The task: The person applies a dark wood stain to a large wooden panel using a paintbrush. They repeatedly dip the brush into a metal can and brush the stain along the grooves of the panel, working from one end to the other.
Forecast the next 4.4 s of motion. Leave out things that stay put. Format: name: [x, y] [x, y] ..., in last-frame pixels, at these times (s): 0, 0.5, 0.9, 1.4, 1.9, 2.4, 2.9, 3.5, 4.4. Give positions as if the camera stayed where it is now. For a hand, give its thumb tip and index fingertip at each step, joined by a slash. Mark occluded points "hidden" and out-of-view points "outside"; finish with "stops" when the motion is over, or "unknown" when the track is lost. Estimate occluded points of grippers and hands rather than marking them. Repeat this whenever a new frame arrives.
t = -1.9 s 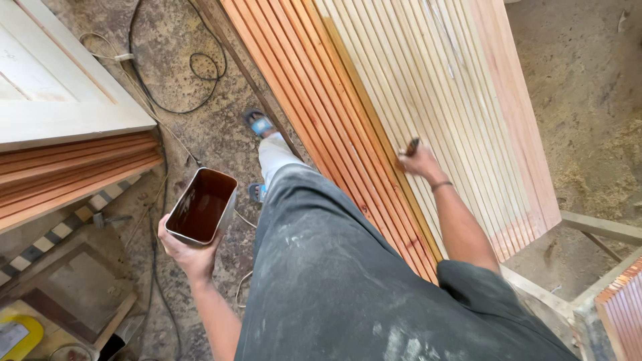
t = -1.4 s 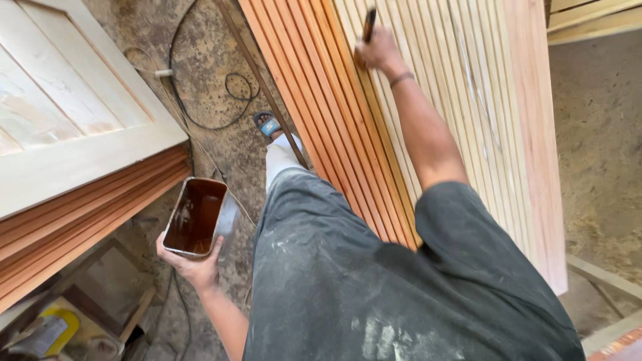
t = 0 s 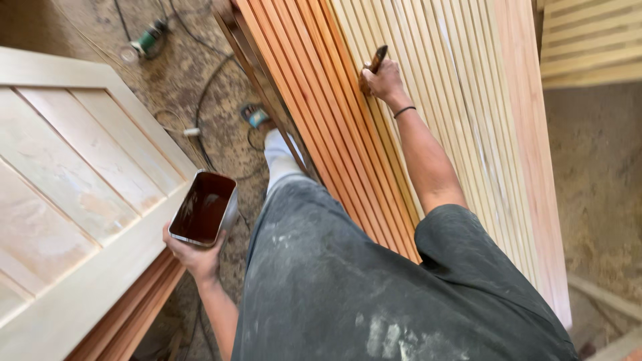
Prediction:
rectangular metal stain can: [205, 209] [177, 160] [200, 155] [188, 148] [196, 150] [196, 148] [195, 139] [201, 129] [150, 148]
paintbrush: [373, 68] outside [380, 134] outside outside outside [336, 35] [362, 117] [176, 135]
left hand: [226, 230]/[169, 221] [204, 180]/[139, 175] [220, 178]/[164, 158] [213, 167]/[154, 157] [220, 166]/[162, 161] [218, 160]/[160, 152] [220, 162]/[162, 153] [214, 156]/[166, 127] [178, 173]/[132, 125]
right hand: [365, 71]/[366, 77] outside [372, 133]/[379, 137] outside outside outside unknown

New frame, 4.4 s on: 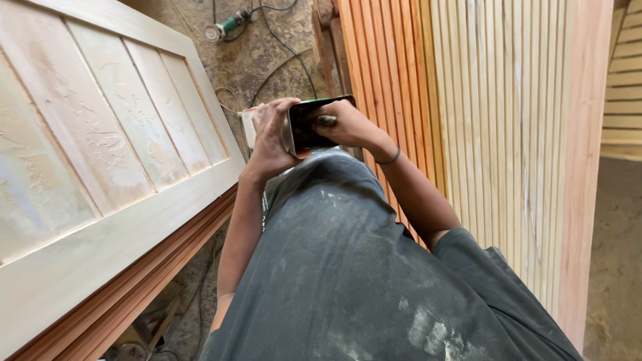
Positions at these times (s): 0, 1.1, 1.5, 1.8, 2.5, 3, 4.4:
rectangular metal stain can: [301, 127] [322, 105] [320, 95] [318, 87] [306, 130] [311, 131] [294, 141]
paintbrush: [319, 121] [386, 112] [385, 99] [423, 76] [446, 55] [460, 42] hidden
left hand: [312, 157]/[298, 103] [310, 131]/[304, 75] [309, 123]/[302, 66] [313, 117]/[294, 64] [322, 154]/[277, 128] [323, 158]/[280, 129] [308, 171]/[264, 145]
right hand: [315, 131]/[306, 120] [410, 107]/[398, 108] [386, 91]/[377, 91] [424, 67]/[420, 70] unknown

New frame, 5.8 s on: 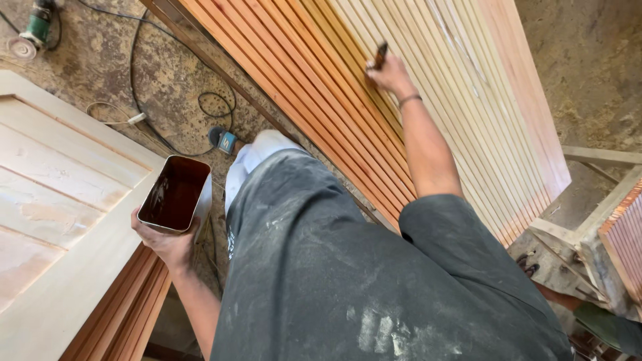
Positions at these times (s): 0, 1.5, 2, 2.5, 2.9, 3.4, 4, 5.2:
rectangular metal stain can: [178, 195] [213, 211] [213, 212] [220, 225] [220, 227] [228, 210] [238, 211] [264, 228]
paintbrush: [376, 65] hidden [408, 170] [399, 154] [343, 105] [444, 215] [412, 156] [453, 200]
left hand: [197, 215]/[140, 206] [231, 236]/[182, 223] [227, 231]/[177, 218] [234, 241]/[178, 232] [235, 242]/[180, 234] [239, 223]/[190, 210] [249, 224]/[199, 215] [273, 235]/[229, 232]

